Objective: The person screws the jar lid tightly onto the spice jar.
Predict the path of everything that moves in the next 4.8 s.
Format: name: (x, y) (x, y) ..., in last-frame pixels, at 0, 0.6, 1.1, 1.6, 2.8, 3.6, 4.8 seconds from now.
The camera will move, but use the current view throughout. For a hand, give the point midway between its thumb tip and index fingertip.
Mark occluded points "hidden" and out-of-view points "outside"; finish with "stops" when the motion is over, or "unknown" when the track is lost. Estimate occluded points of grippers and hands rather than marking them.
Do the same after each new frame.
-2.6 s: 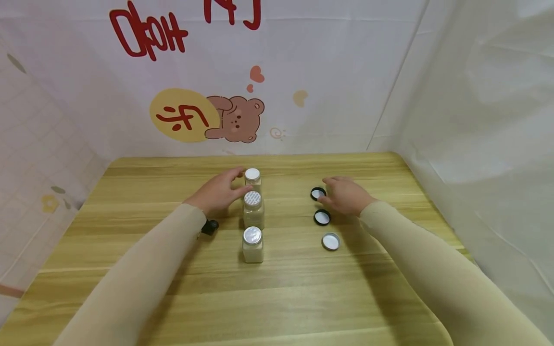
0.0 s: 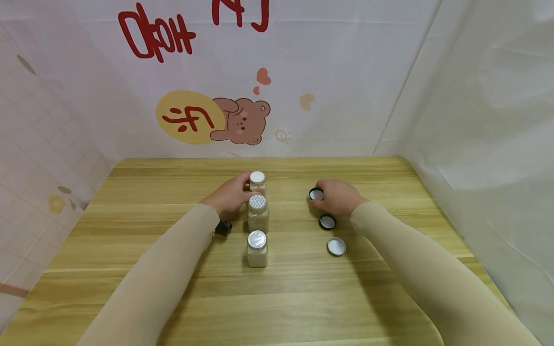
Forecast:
black jar lid with white liner: (317, 194) (306, 189) (295, 184) (284, 179) (274, 179) (273, 176) (270, 173)
right hand: (317, 200) (305, 194) (294, 188) (283, 184) (272, 181) (270, 179) (263, 181)

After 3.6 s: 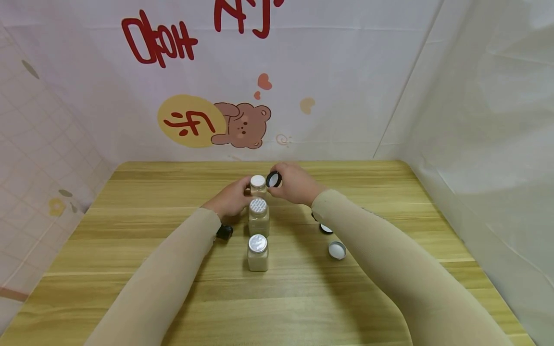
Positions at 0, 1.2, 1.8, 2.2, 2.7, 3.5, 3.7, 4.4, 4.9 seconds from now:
black jar lid with white liner: (274, 180) (270, 177) (262, 178) (260, 179) stops
right hand: (271, 183) (264, 185) (258, 185) (257, 185) stops

